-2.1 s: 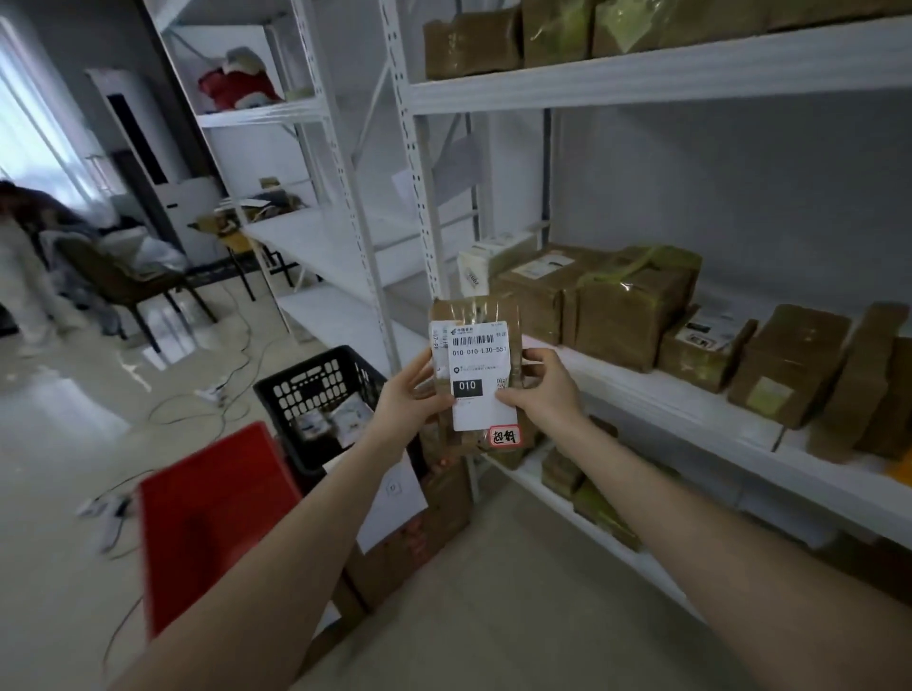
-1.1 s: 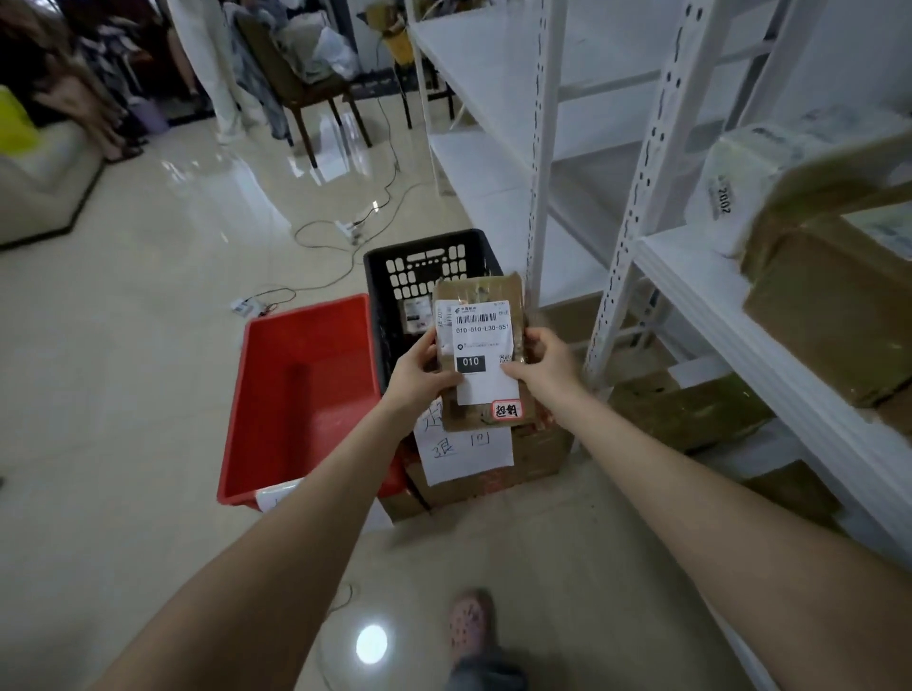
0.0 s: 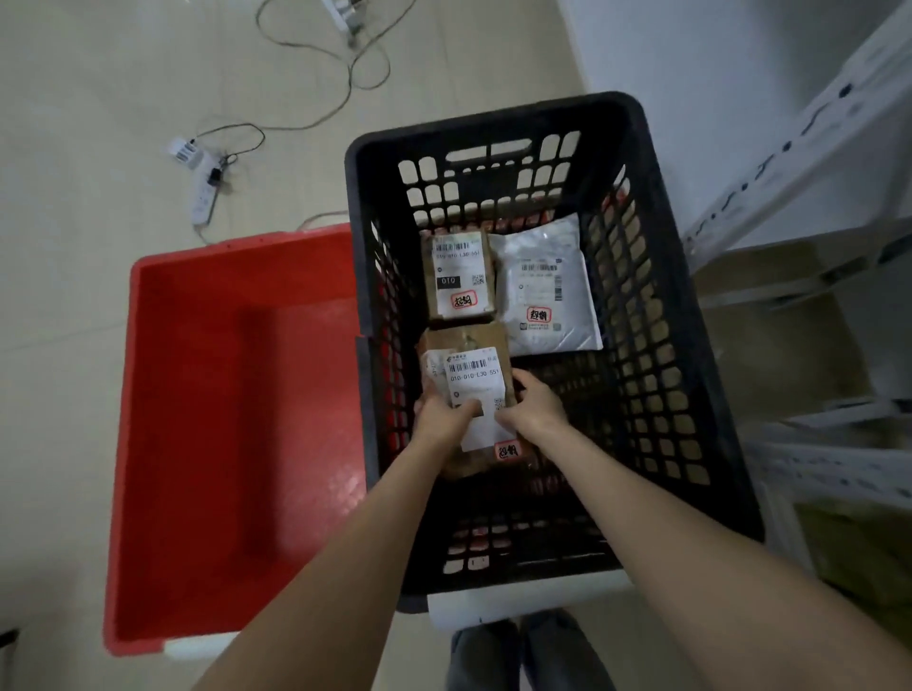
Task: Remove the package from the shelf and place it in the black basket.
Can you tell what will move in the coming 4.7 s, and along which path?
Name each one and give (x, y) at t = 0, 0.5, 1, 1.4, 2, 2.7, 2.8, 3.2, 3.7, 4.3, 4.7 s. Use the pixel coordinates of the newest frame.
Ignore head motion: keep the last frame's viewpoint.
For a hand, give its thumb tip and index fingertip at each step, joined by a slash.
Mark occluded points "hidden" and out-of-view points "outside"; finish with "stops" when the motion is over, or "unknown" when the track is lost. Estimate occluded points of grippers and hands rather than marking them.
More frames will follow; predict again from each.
flat brown parcel with 010 label: (472, 395) (467, 371) (459, 366) (459, 366) (459, 366) (459, 366) (459, 366) hidden hidden hidden hidden
left hand: (484, 405)/(443, 373) (486, 397)/(448, 348) (463, 441)/(464, 370) (482, 458)/(472, 373) (561, 524)/(607, 400) unknown
right hand: (498, 418)/(503, 374) (483, 399)/(491, 347) (512, 425)/(497, 368) (517, 440)/(518, 368) (626, 545)/(692, 442) unknown

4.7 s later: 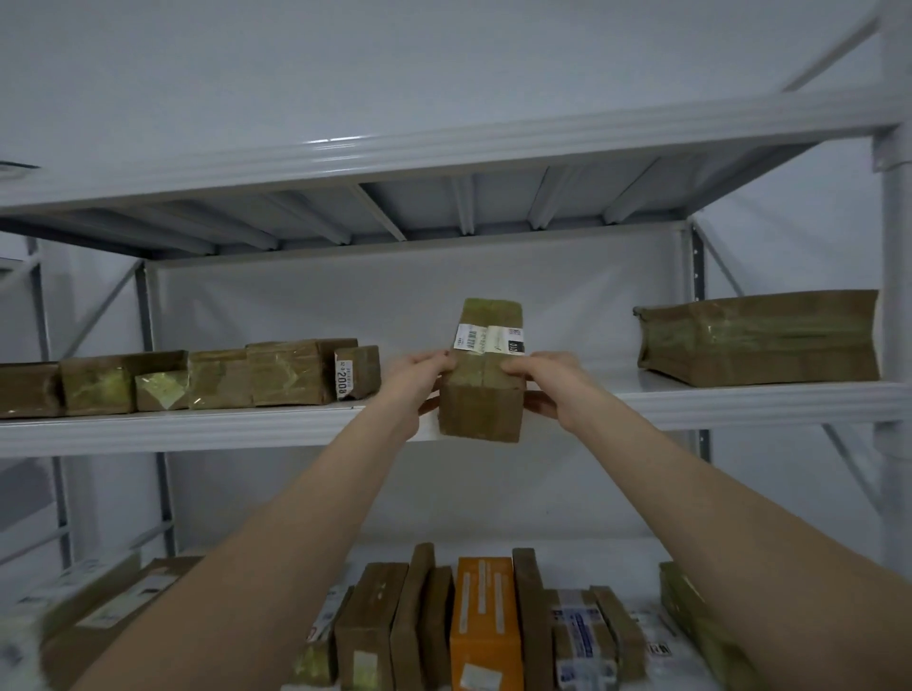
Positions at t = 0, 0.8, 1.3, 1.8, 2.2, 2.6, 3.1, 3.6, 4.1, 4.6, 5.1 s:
long taped brown box: (483, 370) (460, 309) (525, 289) (579, 345) (609, 367) (618, 363) stops
small box with 2008 sticker: (356, 372) (356, 372) (356, 372) (356, 372) (356, 372) (356, 372) (360, 375) (411, 335) (442, 323) (499, 376) (502, 376)
left hand: (453, 366)/(456, 356) (422, 341)/(429, 313) (515, 339)/(497, 283) (579, 335)/(572, 318) (589, 362)/(592, 331) (426, 372)/(428, 339) (290, 350)/(302, 323) (336, 327)/(329, 302) (418, 356)/(423, 324) (503, 380)/(489, 376) (433, 378)/(423, 339)
right hand: (502, 369)/(505, 365) (468, 337)/(463, 300) (532, 344)/(560, 296) (566, 353)/(569, 329) (617, 346)/(593, 328) (454, 358)/(465, 325) (335, 352)/(337, 347) (412, 351)/(432, 331) (445, 346)/(457, 315) (487, 373)/(497, 354) (447, 367)/(466, 343)

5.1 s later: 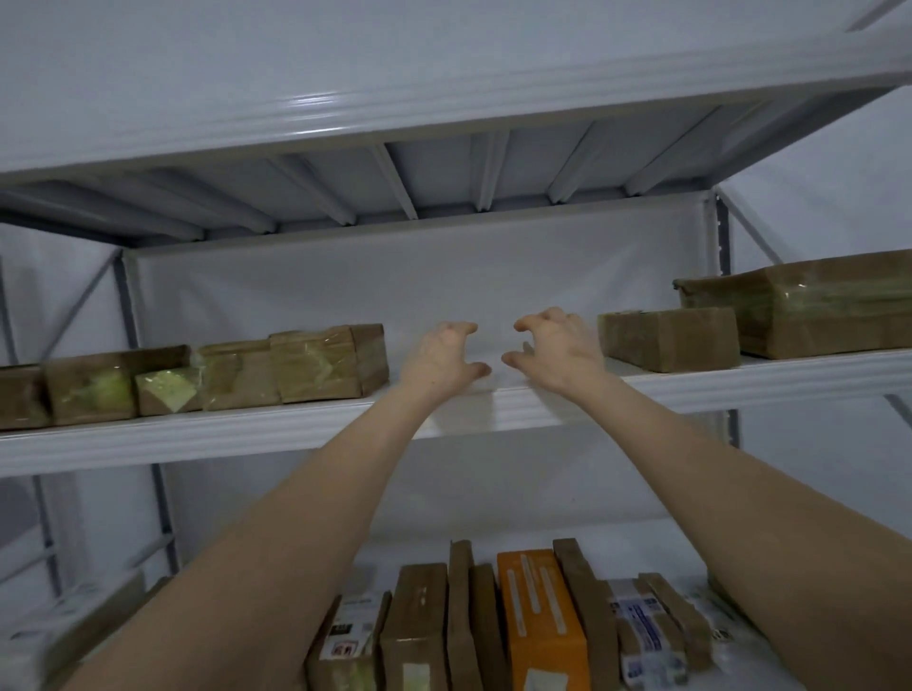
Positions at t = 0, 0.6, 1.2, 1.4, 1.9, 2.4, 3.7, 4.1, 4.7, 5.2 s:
brown box with white label: (328, 362) (317, 365) (337, 328) (341, 321) (326, 317) (270, 341) outside outside outside outside
left hand: (486, 362)/(469, 319) (275, 328)/(257, 315) (295, 335)/(303, 326) (300, 335)/(303, 319) (293, 352)/(280, 310) (233, 373)/(214, 332) outside outside outside outside
right hand: (503, 349)/(518, 321) (304, 350)/(335, 318) (347, 339)/(384, 319) (352, 349)/(385, 309) (331, 349)/(379, 296) (281, 385)/(318, 330) outside outside outside outside

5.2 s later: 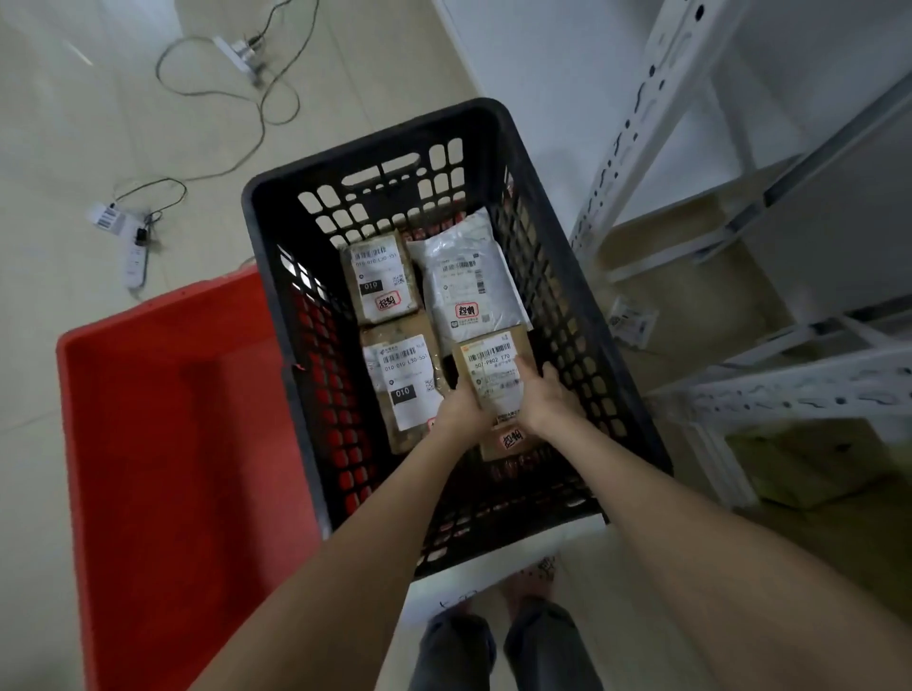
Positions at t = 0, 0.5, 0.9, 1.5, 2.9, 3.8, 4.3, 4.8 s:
brown box with white label: (500, 390) (488, 523) (488, 523) hidden hidden hidden hidden hidden
left hand: (491, 409)/(476, 379) (499, 425)/(509, 329) (855, 659)/outside unknown
right hand: (521, 401)/(524, 351) (541, 422)/(582, 341) outside unknown

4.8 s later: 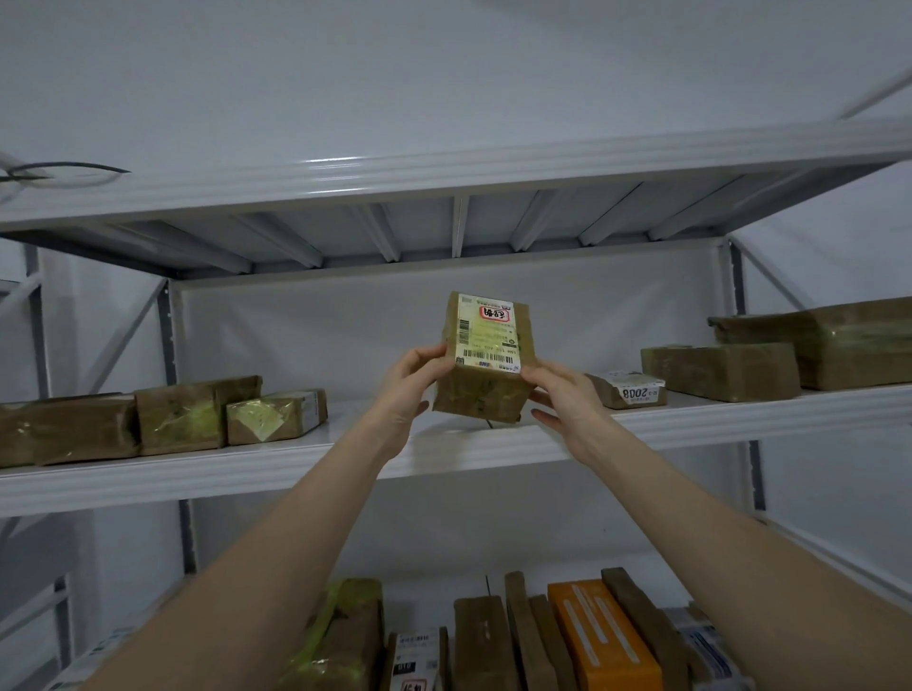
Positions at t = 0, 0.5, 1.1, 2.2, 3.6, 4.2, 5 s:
brown box with yellow-green label: (484, 356) (472, 359) (461, 371) (446, 390) outside outside outside
left hand: (455, 360)/(452, 356) (459, 353)/(439, 330) (448, 372)/(430, 329) (423, 420)/(401, 367) outside outside outside
right hand: (519, 370)/(519, 363) (498, 354)/(514, 329) (508, 353)/(497, 341) (466, 417)/(482, 365) outside outside outside

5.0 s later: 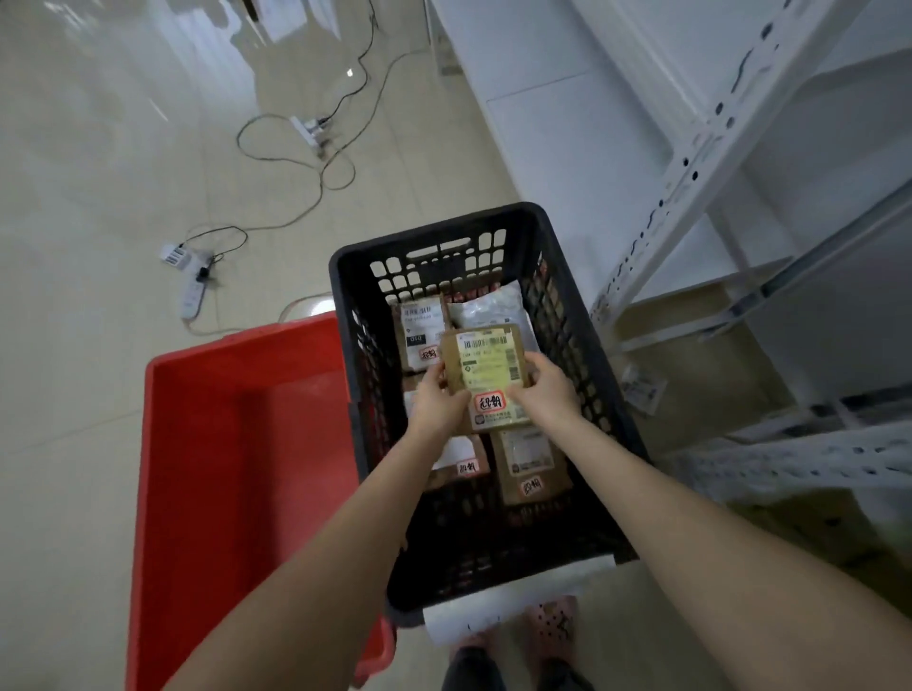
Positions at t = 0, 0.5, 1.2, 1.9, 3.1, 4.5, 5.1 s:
brown box with yellow-green label: (486, 376) (492, 301) (489, 311) (489, 311) hidden hidden hidden
left hand: (467, 393)/(450, 359) (481, 327)/(476, 303) (481, 365)/(476, 312) outside unknown
right hand: (508, 386)/(515, 356) (492, 327)/(511, 289) (508, 356)/(533, 312) outside unknown

